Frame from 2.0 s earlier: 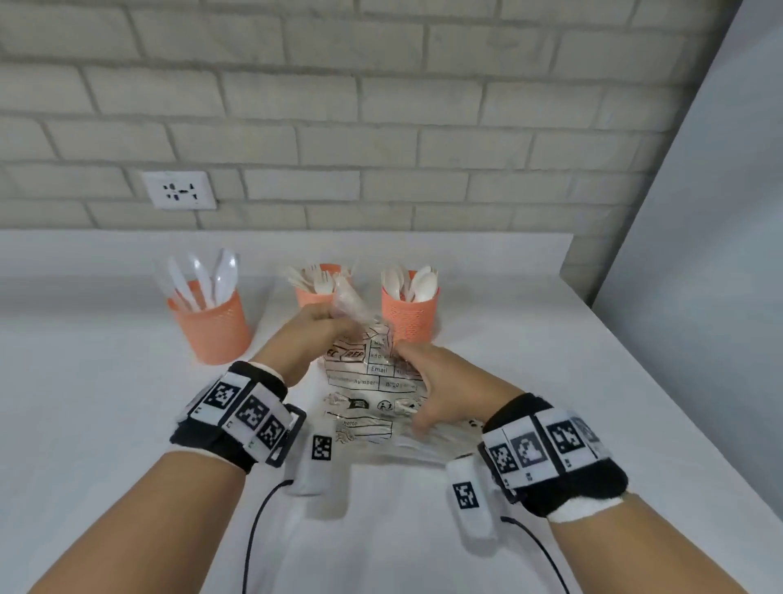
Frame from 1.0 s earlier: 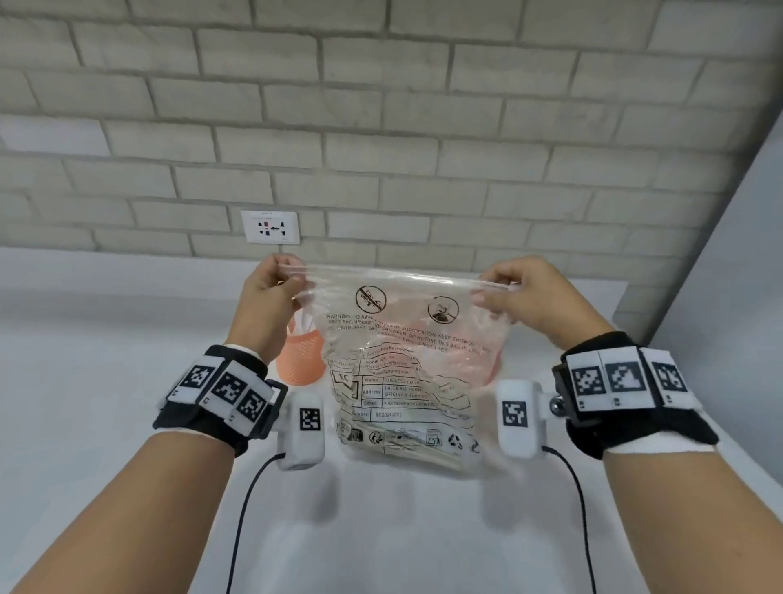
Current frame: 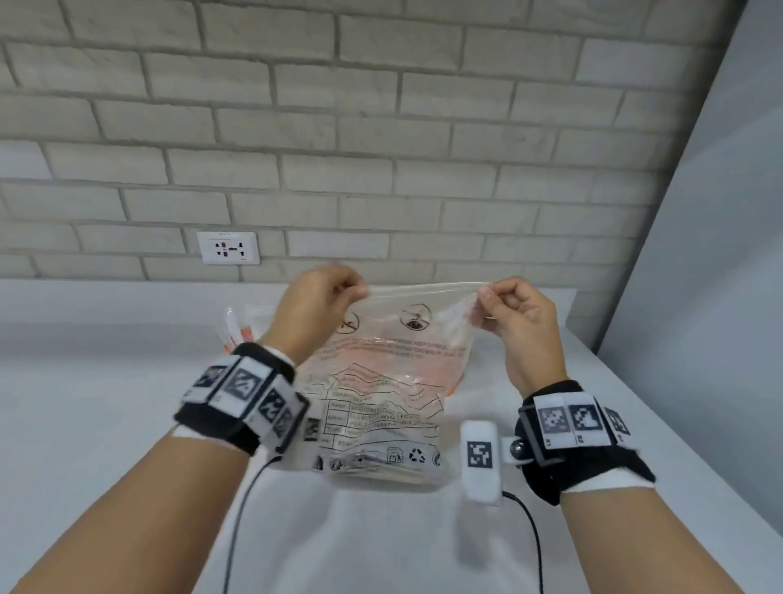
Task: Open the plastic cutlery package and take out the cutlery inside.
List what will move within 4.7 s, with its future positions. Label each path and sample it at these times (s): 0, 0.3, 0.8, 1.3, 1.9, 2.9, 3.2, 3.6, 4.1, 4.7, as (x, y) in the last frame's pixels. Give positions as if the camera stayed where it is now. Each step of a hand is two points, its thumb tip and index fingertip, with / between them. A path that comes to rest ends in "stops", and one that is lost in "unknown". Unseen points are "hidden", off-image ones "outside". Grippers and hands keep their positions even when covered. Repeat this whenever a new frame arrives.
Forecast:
clear printed plastic cutlery bag: (385, 380) (373, 381) (372, 403) (361, 414) (357, 435) (373, 441) (377, 439) (361, 448) (363, 440) (358, 441)
left hand: (368, 284)/(366, 287) (262, 284)/(271, 288) (316, 307)/(308, 326) (282, 340)/(309, 325) (288, 386)/(297, 374) (325, 430)/(307, 400) (331, 431)/(332, 394) (325, 479)/(331, 393) (323, 454)/(327, 376) (315, 449)/(327, 388)
right hand: (477, 292)/(481, 295) (474, 291)/(475, 295) (419, 315)/(431, 320) (426, 368)/(409, 366) (395, 425)/(393, 431) (421, 412)/(408, 408) (412, 384)/(404, 355) (376, 482)/(372, 419) (386, 486)/(364, 428) (376, 470)/(371, 437)

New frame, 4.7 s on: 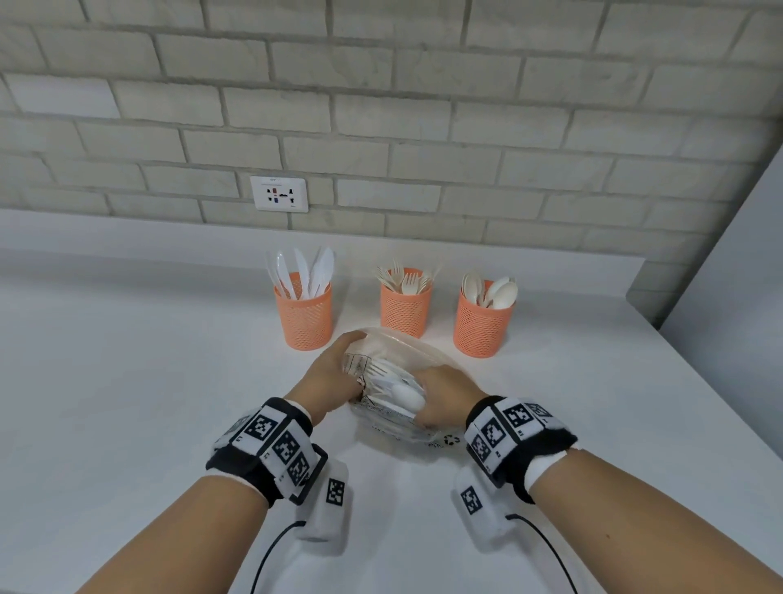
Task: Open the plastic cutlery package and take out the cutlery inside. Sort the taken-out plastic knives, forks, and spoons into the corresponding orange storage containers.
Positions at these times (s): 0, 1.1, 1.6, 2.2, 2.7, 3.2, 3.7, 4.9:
clear printed plastic cutlery bag: (398, 389) (426, 398) (429, 405) (388, 406) stops
bunch of mixed white plastic cutlery: (394, 389) (425, 322) (498, 272) (419, 297) (376, 297) (374, 297) (361, 296) (329, 280)
left hand: (357, 391)/(370, 335) (438, 418)/(416, 336) (449, 428)/(423, 380) (445, 334)/(443, 308) (407, 309)/(411, 301) (388, 306)/(416, 296) (375, 316)/(392, 304) (345, 283)/(348, 272)
right hand: (414, 418)/(411, 387) (411, 355)/(416, 326) (468, 277)/(477, 256) (397, 296)/(390, 284) (399, 260)/(391, 275) (388, 284)/(403, 267) (372, 290)/(382, 285) (334, 262)/(331, 278)

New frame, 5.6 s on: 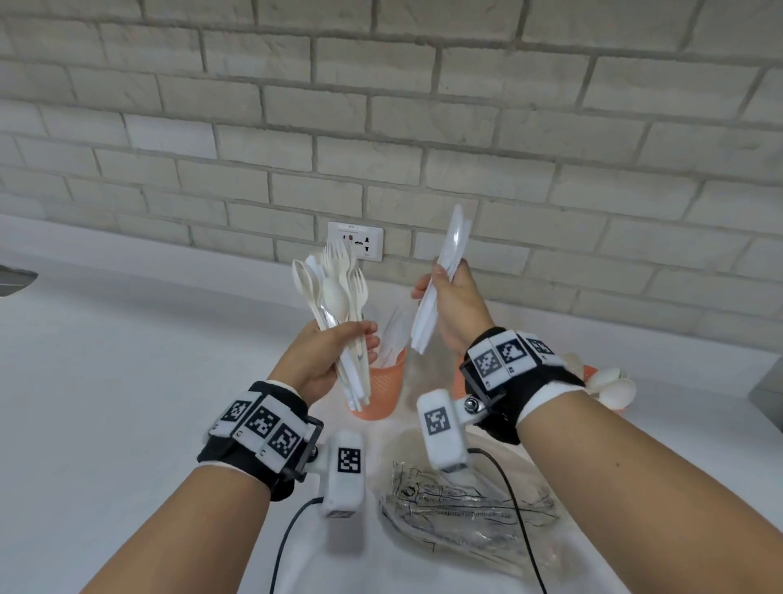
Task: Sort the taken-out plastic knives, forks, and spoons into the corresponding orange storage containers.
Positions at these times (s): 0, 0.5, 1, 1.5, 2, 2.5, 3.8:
bunch of mixed white plastic cutlery: (340, 318) (337, 326) (351, 329) (363, 327) (353, 324) (347, 325) (363, 316)
few white plastic knives: (440, 279) (384, 347) hidden hidden hidden hidden hidden
few white plastic knives: hidden hidden hidden hidden (387, 317) (399, 328) hidden
left hand: (372, 325)/(373, 321) (364, 332)/(368, 334) (345, 294)/(384, 314) (380, 328)/(395, 319) (380, 321)/(388, 312) (373, 324)/(377, 321) (386, 353)/(379, 309)
right hand: (437, 265)/(430, 261) (391, 304)/(382, 297) (349, 357)/(359, 340) (385, 340)/(385, 334) (376, 348)/(388, 334) (392, 345)/(383, 342) (358, 311)/(364, 304)

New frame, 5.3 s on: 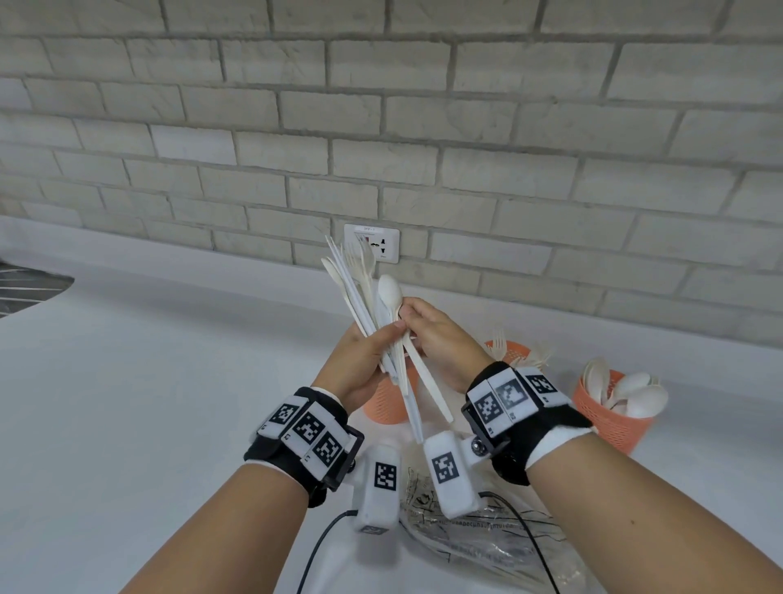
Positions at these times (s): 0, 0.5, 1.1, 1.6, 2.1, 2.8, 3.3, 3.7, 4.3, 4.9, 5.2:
bunch of mixed white plastic cutlery: (377, 321) (367, 320) (357, 314) (356, 310) (359, 312) (360, 315) (347, 321) (341, 315) (349, 306) (423, 309) (493, 325)
small bunch of white plastic knives: hidden hidden hidden hidden (416, 325) (382, 283) (384, 302) (405, 283) (393, 336) stops
small bunch of cream plastic forks: hidden hidden hidden hidden hidden hidden hidden hidden hidden (485, 270) (565, 287)
left hand: (404, 323)/(414, 317) (398, 319)/(406, 315) (382, 307)/(390, 305) (391, 317)/(384, 301) (392, 320)/(379, 298) (397, 347)/(386, 306) (370, 309)/(386, 312) (365, 321)/(369, 313) (376, 314)/(383, 310) (460, 333)/(467, 314) (529, 363)/(546, 329)
right hand: (399, 309)/(384, 310) (405, 342)/(393, 300) (394, 360)/(385, 327) (391, 357)/(384, 326) (415, 334)/(421, 342) (364, 297)/(361, 303) (372, 289)/(370, 309) (389, 290)/(384, 285) (381, 305)/(389, 274) (444, 251)/(442, 255) (519, 258)/(519, 263)

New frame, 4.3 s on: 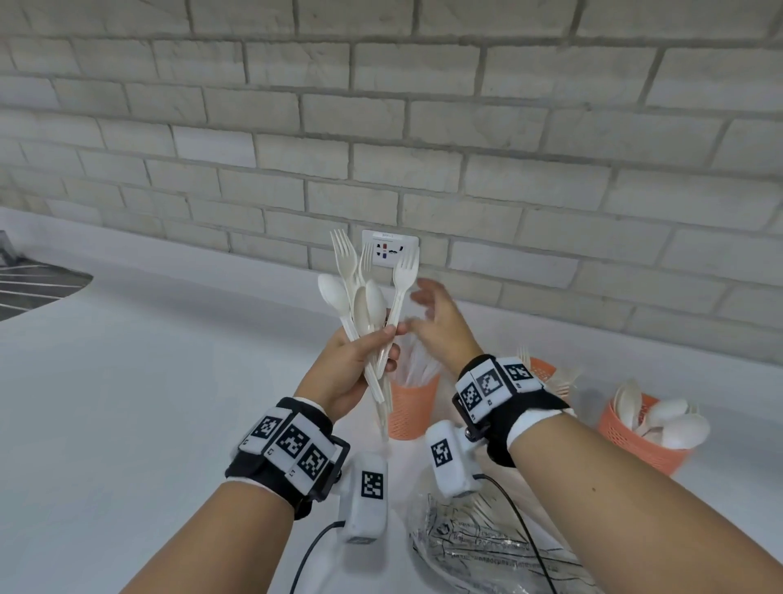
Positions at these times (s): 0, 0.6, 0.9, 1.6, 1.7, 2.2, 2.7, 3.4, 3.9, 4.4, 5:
bunch of mixed white plastic cutlery: (369, 318) (452, 327) (530, 349) (617, 405) (617, 397) (512, 364) (479, 336) (491, 342) (514, 348) (493, 337) (492, 341)
small bunch of cream plastic forks: hidden (510, 286) (585, 303) outside (717, 337) (655, 278) (536, 378) stops
single cream plastic fork: hidden hidden hidden hidden hidden hidden hidden (510, 328) (580, 279) (545, 363) (541, 359)
left hand: (397, 328)/(405, 324) (490, 354)/(497, 333) (567, 391)/(585, 355) (631, 436)/(654, 428) (633, 432)/(653, 425) (534, 379)/(550, 365) (502, 341)/(517, 335) (523, 354)/(520, 304) (532, 367)/(535, 346) (517, 330)/(526, 335) (517, 328)/(525, 336)
right hand: (401, 316)/(410, 284) (475, 266)/(471, 269) (555, 275)/(556, 280) outside/(769, 246) (668, 293)/(680, 301) (650, 256)/(661, 241) (533, 314)/(550, 288) (513, 304)/(500, 302) (633, 241)/(615, 238) (559, 340)/(541, 340) (550, 340)/(537, 330)

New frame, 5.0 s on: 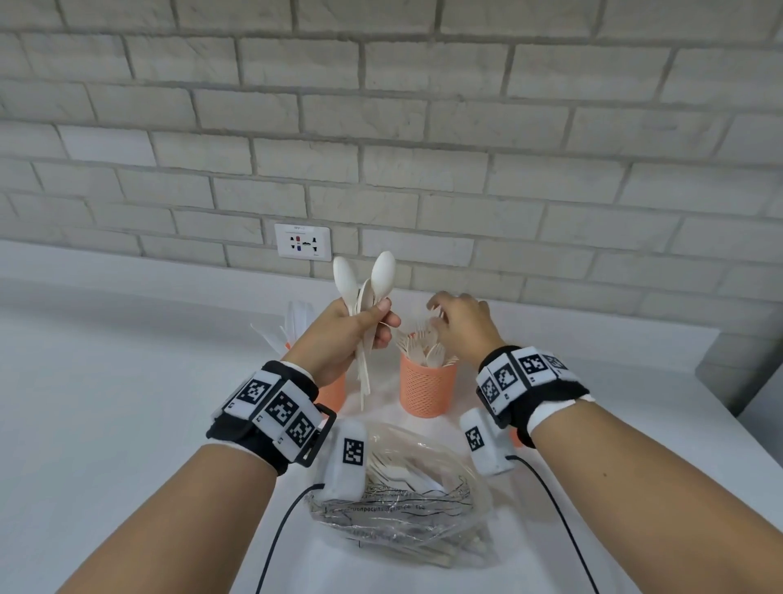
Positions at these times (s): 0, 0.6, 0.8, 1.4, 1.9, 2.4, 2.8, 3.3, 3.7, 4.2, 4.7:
clear printed plastic cutlery bag: (406, 500) (406, 500) (406, 500) (406, 500) (406, 500) (406, 500) (406, 500) (382, 486) (389, 467) (401, 477) (394, 483)
bunch of mixed white plastic cutlery: (365, 316) (472, 300) (556, 303) (550, 334) (550, 346) (523, 367) (525, 369) stops
left hand: (389, 302)/(395, 309) (504, 286)/(495, 304) (554, 301)/(518, 303) (557, 397)/(490, 327) (549, 394)/(493, 334) (553, 393)/(497, 333) (508, 322)/(492, 309) (359, 489)/(355, 441) (335, 490)/(360, 423) (362, 468)/(373, 429) (333, 483)/(360, 433)
right hand: (435, 313)/(427, 305) (462, 328)/(436, 302) (544, 313)/(529, 300) (529, 334)/(547, 302) (529, 338)/(544, 325) (528, 330)/(511, 325) (500, 326)/(489, 319) (417, 501)/(410, 471) (412, 519)/(411, 462) (409, 517)/(398, 461) (410, 521)/(402, 474)

